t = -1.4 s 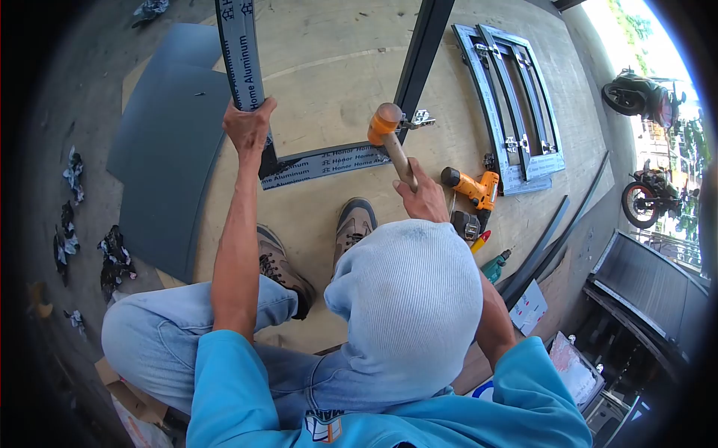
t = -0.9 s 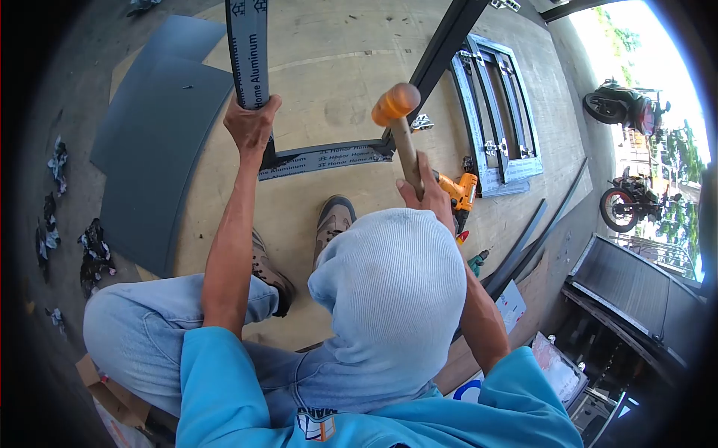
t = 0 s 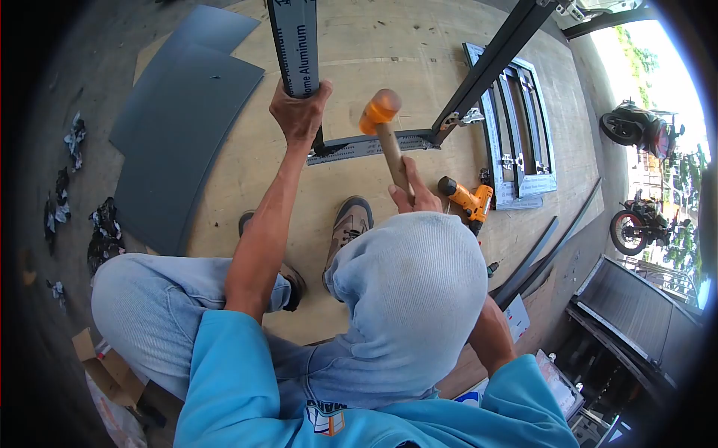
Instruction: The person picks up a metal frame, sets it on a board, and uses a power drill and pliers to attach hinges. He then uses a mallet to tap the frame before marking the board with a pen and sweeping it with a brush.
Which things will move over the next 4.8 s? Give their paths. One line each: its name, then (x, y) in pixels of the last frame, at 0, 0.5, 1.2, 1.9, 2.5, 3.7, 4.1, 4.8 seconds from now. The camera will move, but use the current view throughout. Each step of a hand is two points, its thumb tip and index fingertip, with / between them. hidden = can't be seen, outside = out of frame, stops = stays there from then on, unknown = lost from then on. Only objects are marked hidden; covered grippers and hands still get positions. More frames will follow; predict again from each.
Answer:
aluminum door frame with hinges: (295, 45) (318, 52) (337, 40) outside hidden outside outside outside
orange mallet with wooden handle: (387, 134) (448, 123) (455, 153) (414, 264) (387, 281) stops
short dark aluminum profile: (370, 146) (364, 144) (395, 149) (402, 178) (411, 189) (494, 266) stops
yellow brush with red handle tip: (468, 258) (468, 258) (468, 258) (468, 258) (468, 258) (468, 198) (463, 233) (391, 202)
orange cordless drill: (471, 202) (471, 202) (471, 202) (471, 202) (471, 202) (471, 202) (475, 213) (469, 233)
left hand: (327, 78)/(312, 81) (334, 89)/(315, 88) (360, 82)/(340, 80) (289, 27)/(277, 42) unknown
right hand: (390, 192)/(404, 157) (445, 196)/(461, 169) (459, 209)/(490, 192) (424, 288)/(447, 272) (400, 196)/(412, 165) (467, 210)/(467, 202) (447, 243)/(449, 234) (334, 249)/(330, 245)

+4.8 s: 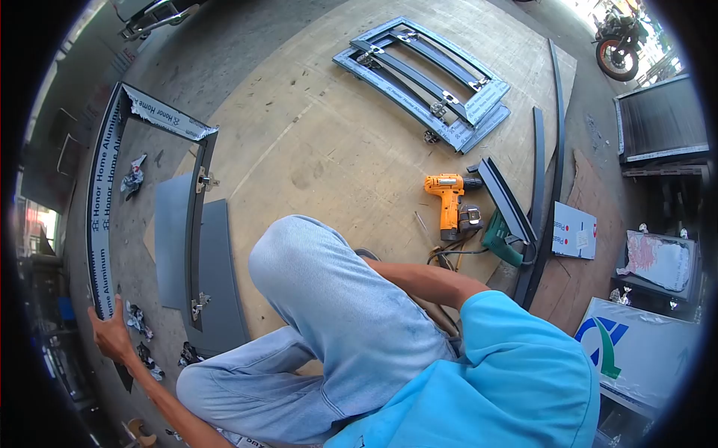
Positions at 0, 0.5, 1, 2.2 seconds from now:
aluminum door frame with hinges: (101, 207) (97, 215) (71, 316) (64, 303)
yellow brush with red handle tip: (355, 221) (293, 240) (356, 130) (301, 167)
left hand: (111, 298)/(89, 304) (112, 297)/(93, 309) (100, 309)/(95, 329) (94, 292)/(92, 314)
right hand: (323, 284)/(324, 283) (309, 240)/(306, 232) (349, 138)/(353, 134) (301, 164)/(303, 164)

